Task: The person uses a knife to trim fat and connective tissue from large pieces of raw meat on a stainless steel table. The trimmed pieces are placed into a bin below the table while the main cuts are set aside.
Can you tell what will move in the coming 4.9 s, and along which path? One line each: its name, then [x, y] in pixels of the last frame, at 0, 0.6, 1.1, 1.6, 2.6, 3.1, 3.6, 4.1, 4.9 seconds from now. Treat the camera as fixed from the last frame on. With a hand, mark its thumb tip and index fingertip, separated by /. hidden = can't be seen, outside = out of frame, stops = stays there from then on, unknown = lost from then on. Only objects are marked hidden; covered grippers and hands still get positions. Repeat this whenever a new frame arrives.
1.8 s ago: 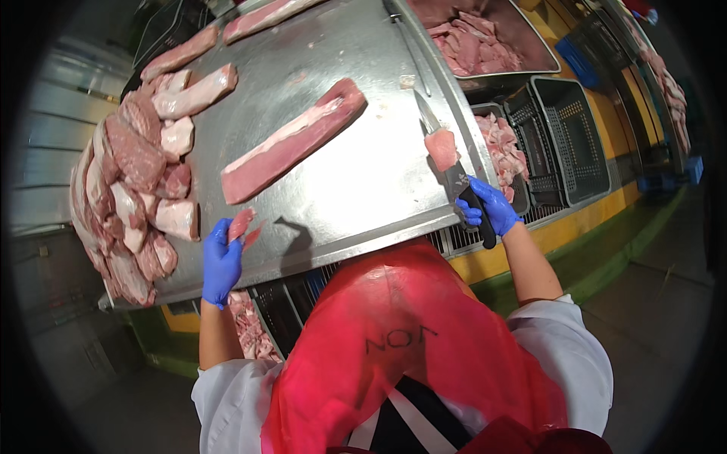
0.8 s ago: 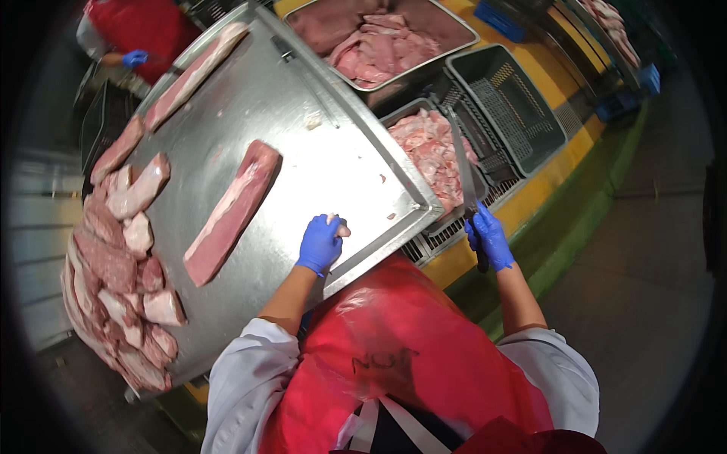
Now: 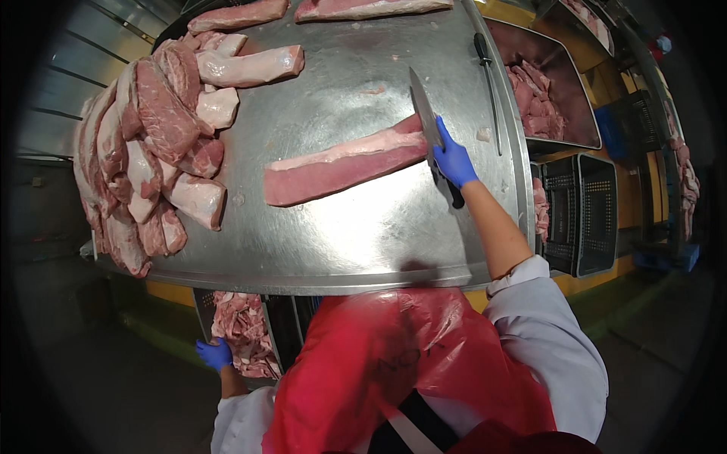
large black-handled knife: [434, 138] [424, 202] [472, 204] [407, 139] [391, 201] [408, 199] [378, 195] [365, 180] [342, 180]
long pork loin: [346, 165] [360, 166] [367, 172] [367, 166] [356, 172] [354, 173] [349, 176] stops
long thin fat strip: hidden hidden hidden hidden hidden hidden [349, 140] [343, 143] [321, 149]
left hand: [211, 337]/[198, 335] [303, 184]/[295, 164] [372, 171]/[362, 159] [383, 135]/[376, 135] [370, 110]/[368, 114] [335, 130]/[333, 118] [344, 131]/[345, 120] [343, 119]/[341, 108] [314, 108]/[314, 97]
right hand: [438, 155]/[442, 125] [423, 214]/[437, 183] [467, 224]/[482, 194] [409, 156]/[418, 128] [391, 203]/[394, 170] [414, 212]/[414, 179] [381, 196]/[380, 165] [364, 181]/[361, 148] [349, 192]/[340, 163]

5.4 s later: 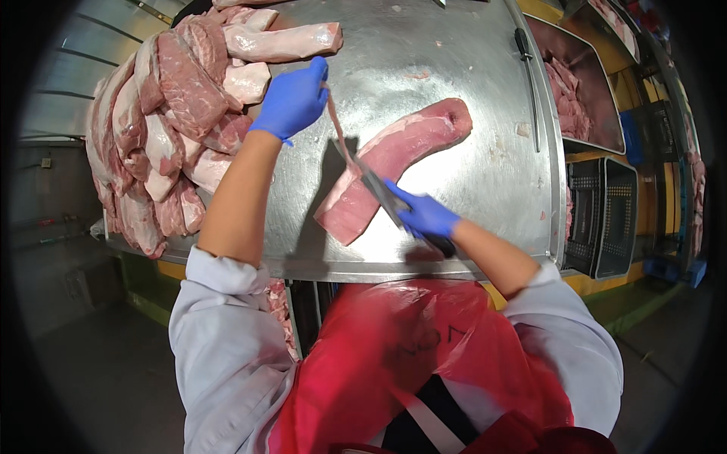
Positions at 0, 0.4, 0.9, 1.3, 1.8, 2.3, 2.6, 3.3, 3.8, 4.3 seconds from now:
large black-handled knife: [395, 207] [386, 221] [367, 227] [337, 222] [427, 137] [442, 97] [467, 159] [503, 168] [431, 127] [424, 134]
long pork loin: [389, 157] [379, 159] [364, 165] [399, 170] [385, 157] [404, 170] [407, 169] [409, 175] [403, 183] [403, 182]
long thin fat strip: [337, 128] [308, 132] [245, 163] [278, 157] [574, 177] hidden hidden hidden hidden hidden
left hand: [329, 86]/[326, 73] [292, 94]/[294, 78] [212, 141]/[213, 118] [242, 82]/[256, 50] [422, 107]/[417, 73] [390, 224]/[369, 203] [393, 223]/[373, 203] [423, 123]/[406, 124] [410, 125]/[409, 128] [408, 129]/[406, 133]
right hand: [401, 210]/[387, 179] [384, 217]/[371, 186] [368, 230]/[353, 203] [349, 236]/[327, 202] [426, 157]/[426, 121] [452, 109]/[444, 80] [464, 153]/[460, 125] [499, 186]/[515, 155] [434, 135]/[437, 107] [437, 148]/[423, 121]

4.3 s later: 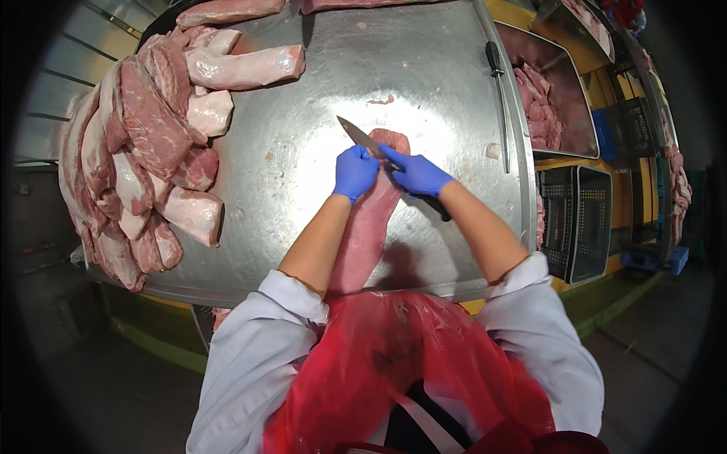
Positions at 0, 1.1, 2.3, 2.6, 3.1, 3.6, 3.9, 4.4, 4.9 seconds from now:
large black-handled knife: [389, 166] [391, 197] [374, 216] [367, 197] [392, 250] [387, 276] [363, 287] [344, 272] [385, 233]
long pork loin: [369, 212] [363, 212] [356, 217] [358, 224] [360, 211] [356, 220] [345, 239] [327, 244] [327, 244]
wide strip of fat and meat: hidden [366, 166] [340, 156] [364, 162] [337, 178] [316, 202] [246, 261] [196, 400] [228, 341]
left hand: [373, 159]/[370, 163] [369, 148]/[368, 151] [346, 163]/[336, 164] [367, 172]/[355, 171] [345, 166]/[339, 161] [321, 196]/[318, 188] [247, 272]/[241, 254] [177, 412]/[148, 394] [233, 355]/[224, 352]
right hand: [402, 180]/[387, 151] [399, 210]/[389, 176] [383, 220]/[365, 190] [376, 213]/[363, 185] [388, 245]/[369, 215] [394, 282]/[376, 254] [367, 290]/[351, 261] [355, 280]/[337, 250] [389, 239]/[381, 203]

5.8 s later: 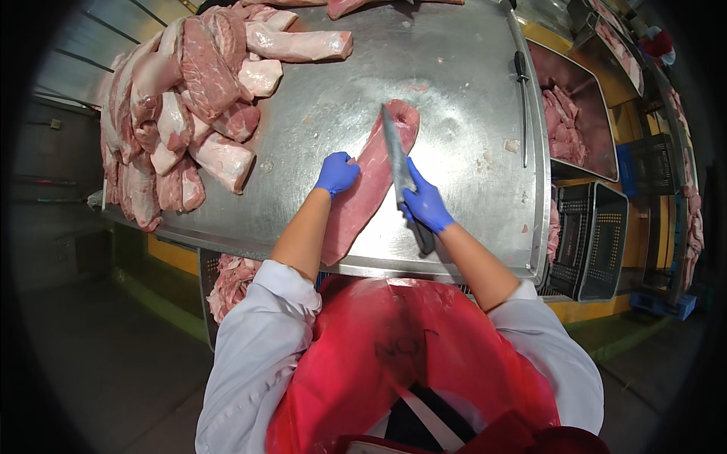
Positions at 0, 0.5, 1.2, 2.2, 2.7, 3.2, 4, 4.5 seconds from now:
large black-handled knife: [402, 179] [370, 189] [354, 250] [416, 161] [422, 154] [419, 155] [402, 165] [349, 225]
long pork loin: [370, 182] [365, 180] [328, 204] [374, 183] [381, 173] [383, 176] [377, 180] [369, 181]
small sliver of connective tissue: hidden [355, 155] [304, 190] hidden hidden hidden hidden hidden
short pink meat trimming: hidden hidden hidden hidden hidden [390, 136] [398, 130] [338, 151]
left hand: [354, 165]/[349, 169] [354, 158]/[350, 162] [312, 194]/[309, 191] [361, 148]/[352, 142] [384, 140]/[376, 145] [393, 137]/[386, 144] [398, 135]/[386, 135] [332, 156]/[326, 156]
right hand: [407, 193]/[409, 160] [376, 199]/[371, 175] [360, 251]/[351, 223] [421, 169]/[424, 136] [426, 168]/[428, 136] [428, 163]/[414, 137] [408, 174]/[400, 148] [357, 228]/[338, 205]

